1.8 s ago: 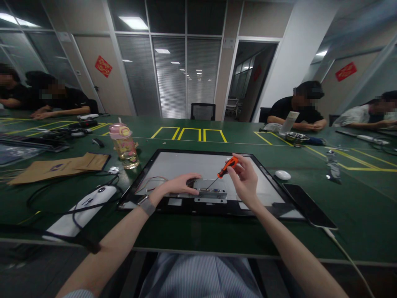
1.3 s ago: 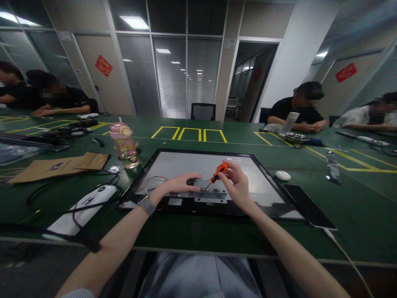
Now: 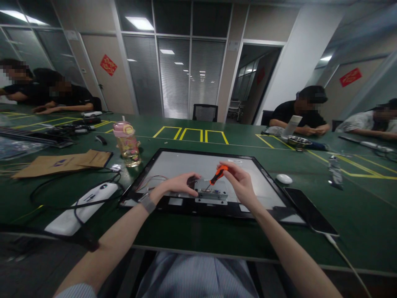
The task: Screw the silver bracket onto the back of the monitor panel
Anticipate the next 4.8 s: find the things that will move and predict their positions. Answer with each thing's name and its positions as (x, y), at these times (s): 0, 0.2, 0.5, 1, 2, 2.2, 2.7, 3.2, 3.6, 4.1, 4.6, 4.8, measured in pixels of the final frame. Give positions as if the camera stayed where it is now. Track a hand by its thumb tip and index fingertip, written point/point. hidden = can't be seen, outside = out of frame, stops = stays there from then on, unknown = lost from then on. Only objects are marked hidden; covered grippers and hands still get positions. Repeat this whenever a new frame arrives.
right hand: (224, 172)/(220, 165) (225, 172)/(218, 164) (222, 172)/(219, 164) (219, 173)/(216, 162) (219, 173)/(214, 163) (216, 173)/(212, 164) (215, 174)/(212, 161) (215, 173)/(213, 163) (216, 173)/(213, 162) (216, 174)/(212, 163) (216, 171)/(217, 161) (217, 170)/(217, 161)

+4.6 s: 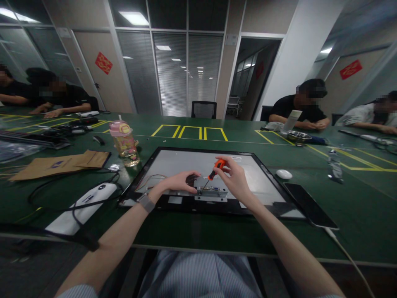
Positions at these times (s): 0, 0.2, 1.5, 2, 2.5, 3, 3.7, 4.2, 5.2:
right hand: (215, 168)/(215, 159) (216, 168)/(216, 159) (211, 171)/(207, 162) (214, 171)/(208, 160) (215, 171)/(211, 162) stops

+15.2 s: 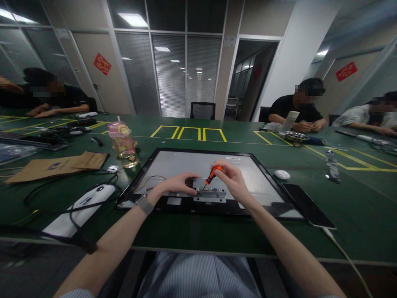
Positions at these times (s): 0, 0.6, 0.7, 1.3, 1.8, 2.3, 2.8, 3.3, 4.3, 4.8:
right hand: (216, 171)/(210, 165) (216, 171)/(211, 163) (217, 170)/(210, 160) (218, 172)/(211, 161) (218, 170)/(214, 157) (218, 170)/(215, 161) (219, 171)/(211, 166) (218, 171)/(211, 166) (217, 172)/(212, 160) (216, 173)/(213, 161)

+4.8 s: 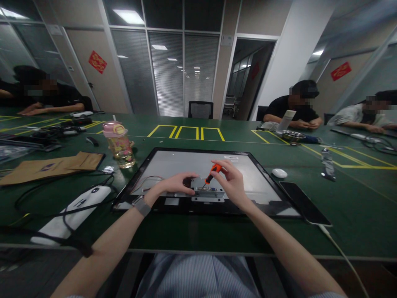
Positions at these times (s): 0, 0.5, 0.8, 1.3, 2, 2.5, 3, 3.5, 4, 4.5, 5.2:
right hand: (214, 172)/(211, 160) (211, 176)/(209, 168) (215, 171)/(208, 163) (216, 170)/(208, 160) (212, 174)/(209, 170) (213, 173)/(208, 164) (214, 173)/(209, 163) (212, 174)/(211, 171) (214, 173)/(209, 169) (213, 173)/(207, 167) (214, 175)/(209, 162)

